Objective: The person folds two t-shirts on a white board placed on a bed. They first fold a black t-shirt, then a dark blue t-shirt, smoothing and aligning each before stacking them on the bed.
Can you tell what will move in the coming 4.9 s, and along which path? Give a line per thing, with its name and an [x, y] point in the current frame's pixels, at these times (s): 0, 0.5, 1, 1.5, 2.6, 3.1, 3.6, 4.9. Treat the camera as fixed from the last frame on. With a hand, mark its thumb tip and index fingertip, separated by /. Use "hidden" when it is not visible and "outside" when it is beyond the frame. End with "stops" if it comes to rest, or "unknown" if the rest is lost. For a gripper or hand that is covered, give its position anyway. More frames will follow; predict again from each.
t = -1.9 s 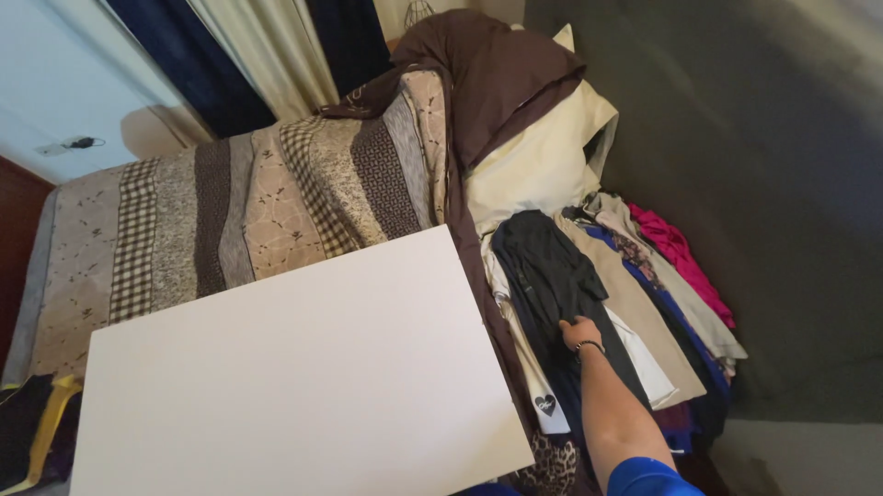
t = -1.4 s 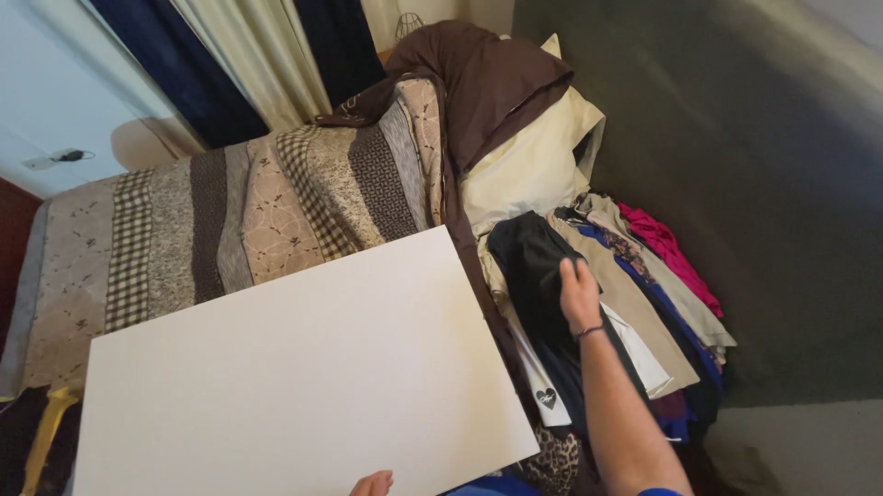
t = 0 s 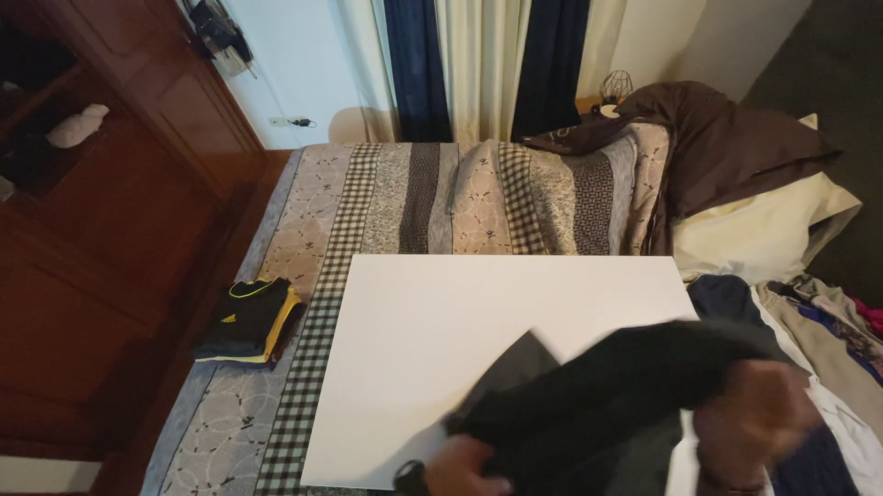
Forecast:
black t-shirt: [607, 406] [627, 404] [628, 310] [562, 338] [553, 348] [549, 362] [548, 359] [531, 345]
left hand: [504, 481]/[498, 472] [376, 382]/[391, 355] [429, 232]/[425, 220] [489, 381]/[465, 360] [428, 385]/[422, 394] [404, 403]/[390, 412] [413, 335]/[396, 341] [391, 256]/[372, 255]

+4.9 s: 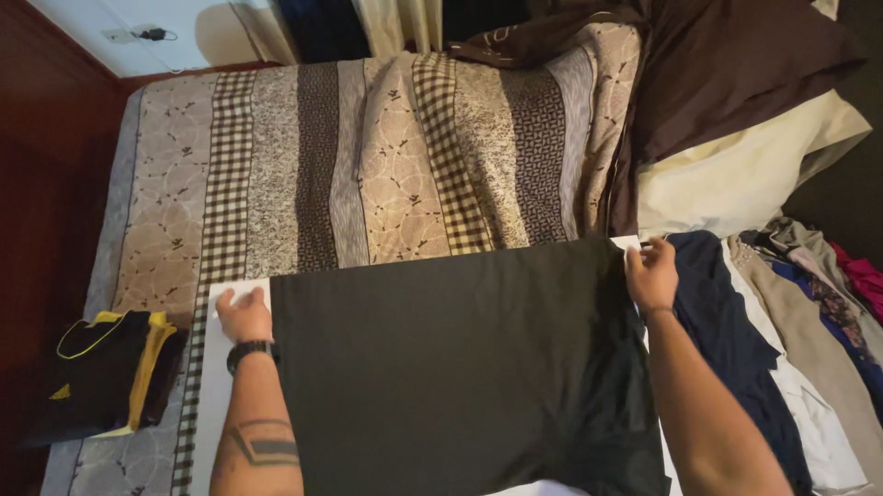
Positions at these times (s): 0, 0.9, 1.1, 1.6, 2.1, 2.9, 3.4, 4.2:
black t-shirt: [462, 379] [470, 376] [469, 381] [471, 385] [470, 387] [483, 383] [475, 387] [466, 386]
left hand: [260, 290]/[232, 293] [295, 466]/[293, 464] [281, 485]/[281, 483] outside outside [306, 415]/[289, 418] [268, 399]/[263, 391] [291, 295]/[282, 297]
right hand: [631, 251]/[651, 243] [647, 382]/[672, 361] [668, 387]/[681, 367] [666, 422]/[669, 427] [667, 476]/outside [653, 467]/[665, 471] unknown

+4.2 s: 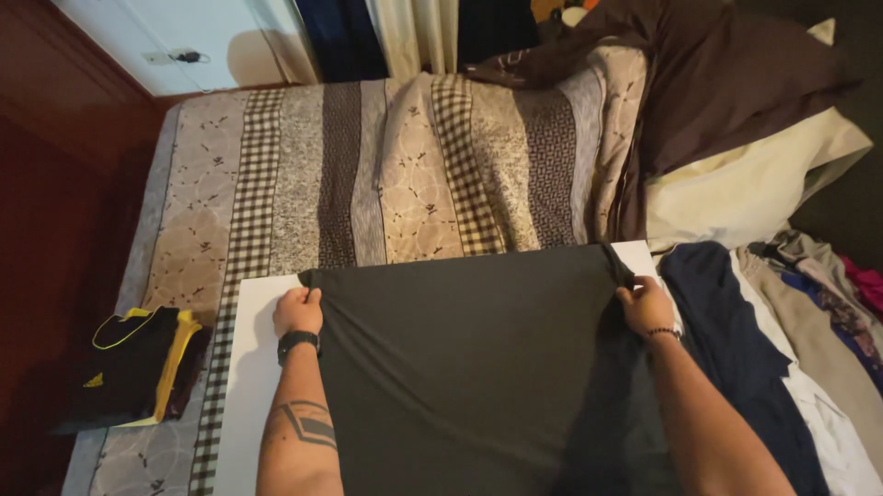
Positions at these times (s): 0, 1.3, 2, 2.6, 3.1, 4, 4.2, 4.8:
black t-shirt: [483, 386] [485, 397] [484, 424] [486, 430] [484, 419] [478, 385] [478, 376] [475, 358]
left hand: [319, 289]/[309, 292] outside/[302, 467] outside outside outside [278, 417]/[282, 430] [283, 401]/[287, 406] [298, 376]/[292, 378]
right hand: [618, 285]/[635, 280] [672, 433]/[684, 413] outside outside outside [666, 375]/[674, 394] [658, 362]/[663, 377] [640, 333]/[645, 341]

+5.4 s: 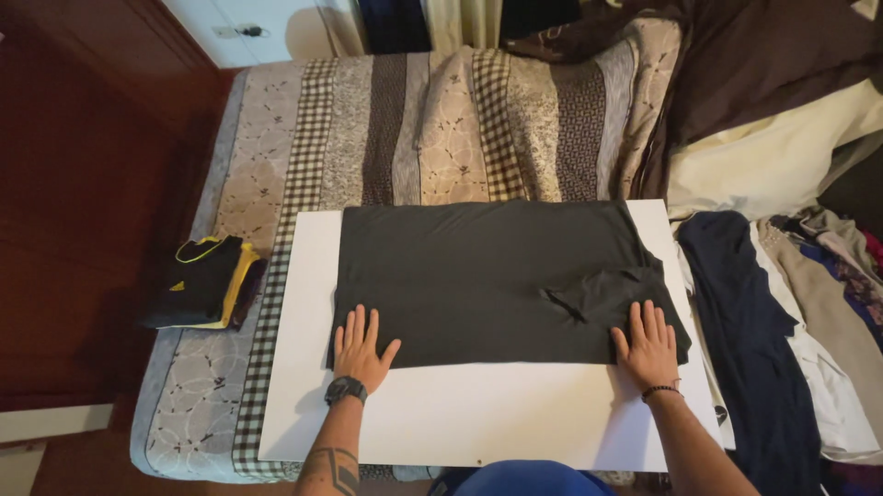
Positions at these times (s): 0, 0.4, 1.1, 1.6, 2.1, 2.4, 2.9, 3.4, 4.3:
black t-shirt: [497, 287] [488, 314] [478, 321] [496, 316] [502, 312] [495, 312] [495, 311] [490, 316] [494, 321]
left hand: [398, 342]/[375, 312] [372, 388]/[347, 353] [532, 336]/[522, 310] [628, 315]/[618, 300] [605, 285]/[593, 268] [548, 338]/[538, 339] [568, 335]/[559, 344] [551, 330]/[540, 328] [508, 360]/[504, 342]
right hand: [615, 331]/[634, 305] [603, 369]/[621, 336] [694, 398]/[696, 388] [686, 399]/[687, 388] [681, 392]/[685, 391] [681, 396]/[683, 395] [651, 303]/[651, 304] [641, 310]/[640, 313] [695, 361]/[699, 345]

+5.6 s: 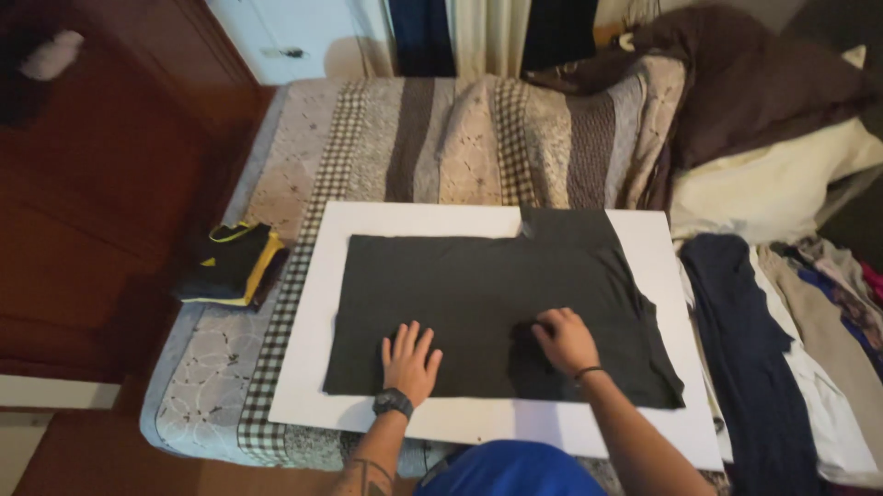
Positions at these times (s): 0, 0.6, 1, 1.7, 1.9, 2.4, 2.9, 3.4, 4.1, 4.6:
left hand: [439, 353]/[429, 330] [442, 364]/[426, 340] [435, 353]/[411, 322] [415, 357]/[377, 316] [410, 363]/[370, 318] [396, 341]/[371, 316] [404, 347]/[379, 316] [395, 342]/[375, 317] [398, 317]/[382, 300] [409, 280]/[392, 265]
right hand: [539, 330]/[543, 321] [532, 322]/[538, 321] [528, 328]/[528, 323] [508, 361]/[516, 321] [507, 364]/[515, 322] [543, 359]/[549, 323] [623, 364]/[646, 337] [659, 333]/[666, 329] [651, 298]/[652, 302] [634, 289]/[641, 288]

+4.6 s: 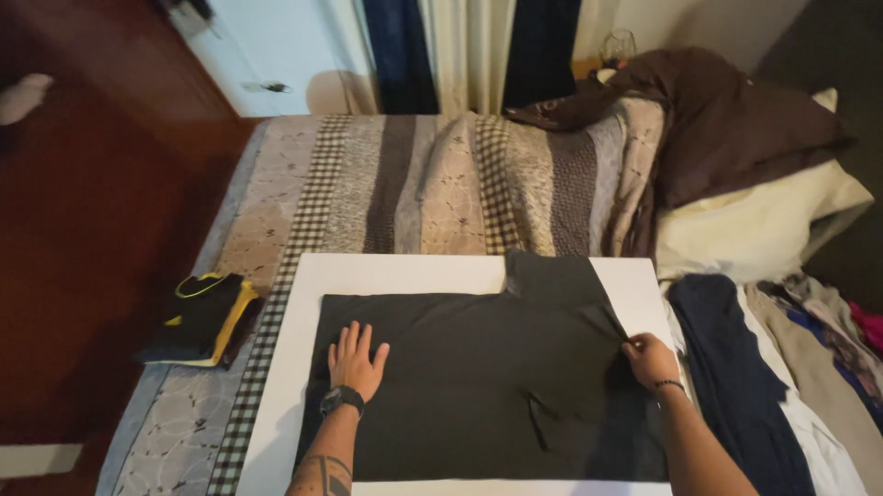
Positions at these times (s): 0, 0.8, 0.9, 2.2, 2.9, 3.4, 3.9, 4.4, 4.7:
black t-shirt: [480, 383] [478, 378] [481, 378] [486, 379] [474, 421] [475, 429] [469, 428] [473, 428] [478, 425]
left hand: [385, 347]/[367, 328] [371, 317]/[346, 306] [371, 313]/[347, 301] [355, 309]/[354, 305] [337, 390]/[338, 381] [330, 403]/[331, 392] [315, 401]/[322, 388] [304, 426]/[321, 408] [381, 427]/[373, 402]
right hand: [624, 346]/[631, 342] [629, 339]/[640, 343] [629, 336]/[639, 337] [611, 296]/[613, 292] [626, 409]/[631, 405] [634, 423]/[641, 426] [634, 432]/[647, 434] [657, 403]/[660, 418] [639, 370]/[648, 361]

